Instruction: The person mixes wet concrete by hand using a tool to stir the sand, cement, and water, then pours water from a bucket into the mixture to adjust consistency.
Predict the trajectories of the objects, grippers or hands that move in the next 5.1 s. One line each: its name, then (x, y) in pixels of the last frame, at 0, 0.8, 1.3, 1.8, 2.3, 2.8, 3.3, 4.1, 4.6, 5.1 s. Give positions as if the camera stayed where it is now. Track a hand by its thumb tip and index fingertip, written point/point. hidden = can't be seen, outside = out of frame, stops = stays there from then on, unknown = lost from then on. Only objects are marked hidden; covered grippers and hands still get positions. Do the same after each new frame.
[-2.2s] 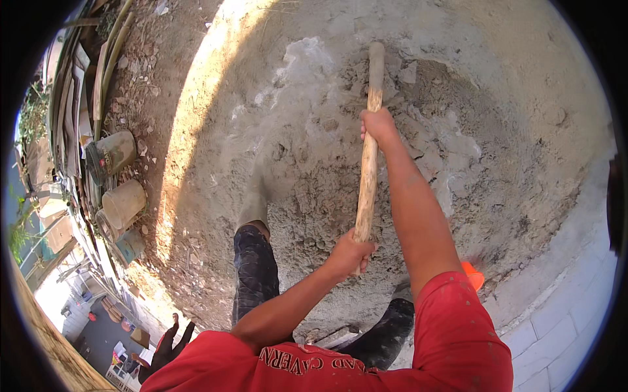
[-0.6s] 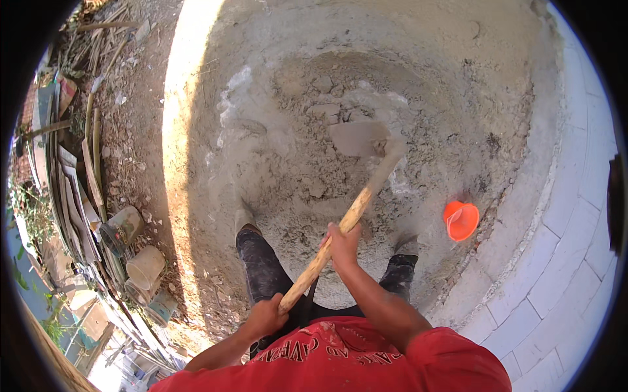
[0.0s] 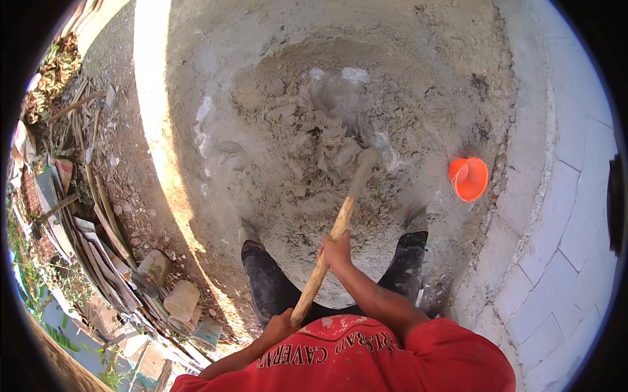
wooden-handled hoe: (342, 220) (367, 225) (396, 190) (414, 136) (339, 243) (499, 208) (470, 274) (497, 317) (537, 293) (539, 275)
left hand: (303, 320)/(296, 312) (311, 323)/(302, 311) (351, 279)/(341, 271) (366, 235)/(357, 229) (290, 340)/(280, 329) (459, 293)/(453, 300) (472, 293)/(467, 296) (476, 348)/(470, 343) (489, 339)/(483, 333) (498, 333)/(489, 329)
right hand: (325, 232)/(335, 228) (354, 229)/(361, 228) (382, 192)/(386, 192) (397, 136)/(401, 136) (323, 247)/(329, 247) (562, 221)/(563, 213) (493, 288)/(493, 287) (507, 281)/(504, 285) (552, 257)/(551, 264) (548, 234)/(547, 240)

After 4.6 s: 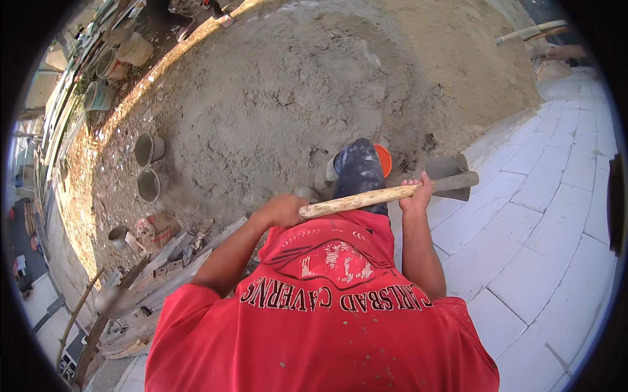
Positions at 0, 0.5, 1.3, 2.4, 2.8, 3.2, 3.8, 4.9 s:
wooden-handled hoe: (397, 192) (404, 183) (430, 120) (335, 75) (353, 50) (344, 67) (358, 80) (402, 81)
orange plastic bucket: (382, 161) (382, 161) (382, 161) (382, 161) (382, 161) (382, 159) (442, 128) (441, 104)
left hand: (307, 220)/(305, 211) (325, 213)/(318, 202) (431, 167)/(415, 167) (357, 72)/(352, 72) (340, 46)/(330, 45) (343, 40)/(329, 39) (371, 87)/(362, 89) (382, 94)/(374, 93)
right hand: (425, 172)/(421, 181) (424, 166)/(421, 174) (473, 132)/(472, 137) (458, 125)/(458, 128) (413, 134)/(413, 131) (391, 154)/(390, 151) (438, 128)/(437, 136) (398, 80)/(397, 83)

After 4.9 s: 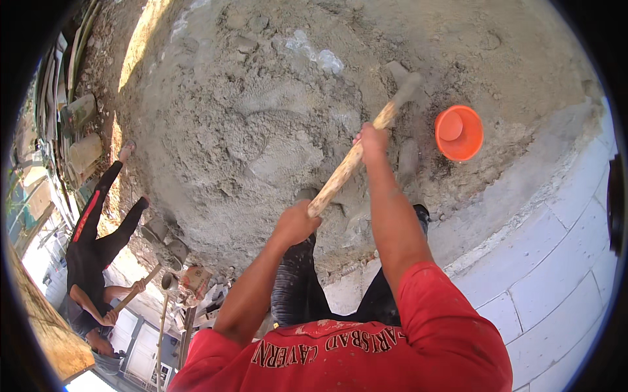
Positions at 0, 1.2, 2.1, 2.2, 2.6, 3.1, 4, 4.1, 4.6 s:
wooden-handled hoe: (367, 140) (288, 176) (337, 149) (301, 160) (203, 208) (365, 170) (223, 195) (316, 137) (288, 111)
left hand: (320, 222)/(312, 210) (228, 266)/(220, 258) (317, 226)/(313, 226) (279, 240)/(275, 238) (181, 315)/(179, 307) (337, 231)/(334, 229) (194, 307)/(194, 297) (282, 272)/(280, 261) (249, 219)/(244, 212)
right hand: (363, 127)/(364, 130) (270, 181)/(277, 182) (335, 145)/(339, 146) (300, 157)/(304, 158) (188, 223)/(198, 220) (371, 157)/(372, 160) (207, 209)/(214, 209) (303, 147)/(309, 149) (283, 115)/(286, 117)

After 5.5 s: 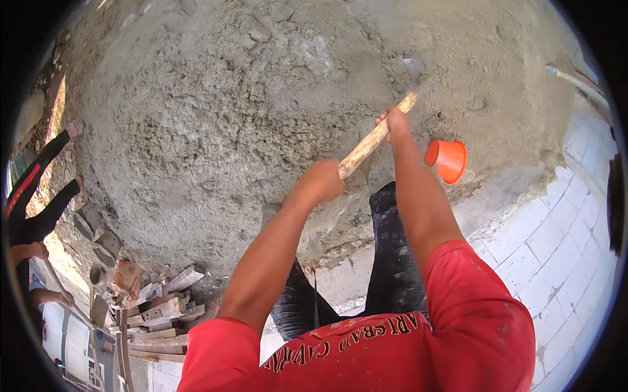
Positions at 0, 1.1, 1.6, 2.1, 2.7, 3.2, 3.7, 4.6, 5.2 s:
wooden-handled hoe: (383, 129) (437, 101) (322, 152) (149, 261) (379, 159) (281, 207) (156, 275) (482, 136) (478, 70)
left hand: (338, 182)/(334, 172) (426, 179)/(418, 176) (318, 238)/(310, 237) (163, 364)/(159, 354) (367, 234)/(362, 229) (267, 282)/(263, 280) (165, 377)/(161, 361) (493, 259)/(470, 235) (460, 121)/(444, 106)
right hand: (387, 107)/(385, 109) (419, 93)/(420, 99) (315, 148)/(317, 149) (145, 263)/(153, 259) (372, 142)/(374, 145) (278, 199)/(279, 201) (149, 280)/(158, 275) (457, 96)/(460, 104) (469, 53)/(467, 57)

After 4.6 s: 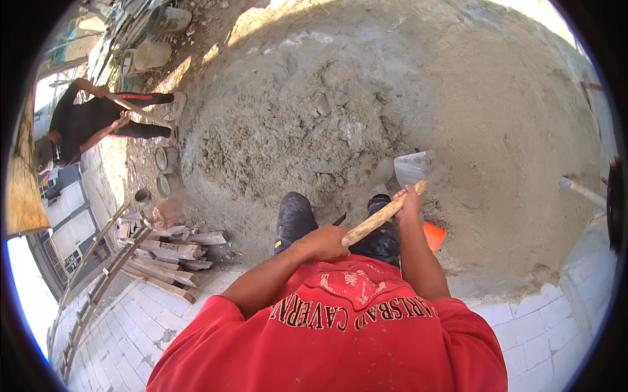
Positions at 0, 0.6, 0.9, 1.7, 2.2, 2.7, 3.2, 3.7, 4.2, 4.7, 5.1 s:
wooden-handled hoe: (392, 207) (434, 171) (323, 160) (404, 133) (311, 166) (271, 164) (392, 162) (267, 175) (265, 179) (344, 177) (257, 189)
left hand: (347, 253)/(344, 240) (388, 197)/(387, 188) (275, 207)/(269, 199) (372, 168)/(370, 163) (267, 195)/(266, 189) (213, 227)/(211, 221) (356, 194)/(356, 188) (224, 210)/(223, 203) (229, 233)/(234, 227) (320, 210)/(319, 210) (229, 233)/(229, 233)
right hand: (407, 185)/(407, 190) (445, 159)/(443, 162) (319, 160)/(319, 162) (413, 123)/(412, 126) (322, 158)/(321, 160) (257, 164)/(263, 168) (399, 152)/(398, 155) (275, 170)/(275, 172) (268, 174)/(273, 177) (353, 167)/(354, 170) (263, 186)/(264, 187)

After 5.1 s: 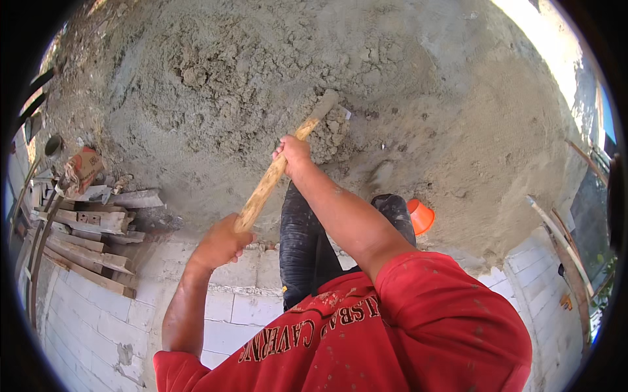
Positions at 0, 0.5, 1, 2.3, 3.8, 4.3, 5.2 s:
wooden-handled hoe: (291, 147) (378, 128) (514, 142) (398, 75) (409, 93) (204, 134) (448, 108)
left hand: (251, 237)/(244, 234) (318, 255)/(308, 235) (486, 165)/(481, 155) (368, 119)/(357, 109) (373, 155)/(364, 150) (137, 314)/(130, 294) (424, 146)/(416, 141)
right hand: (282, 138)/(283, 141) (358, 122)/(362, 125) (513, 127)/(512, 130) (392, 66)/(387, 70) (396, 90)/(394, 93) (177, 147)/(188, 149) (440, 100)/(438, 102)

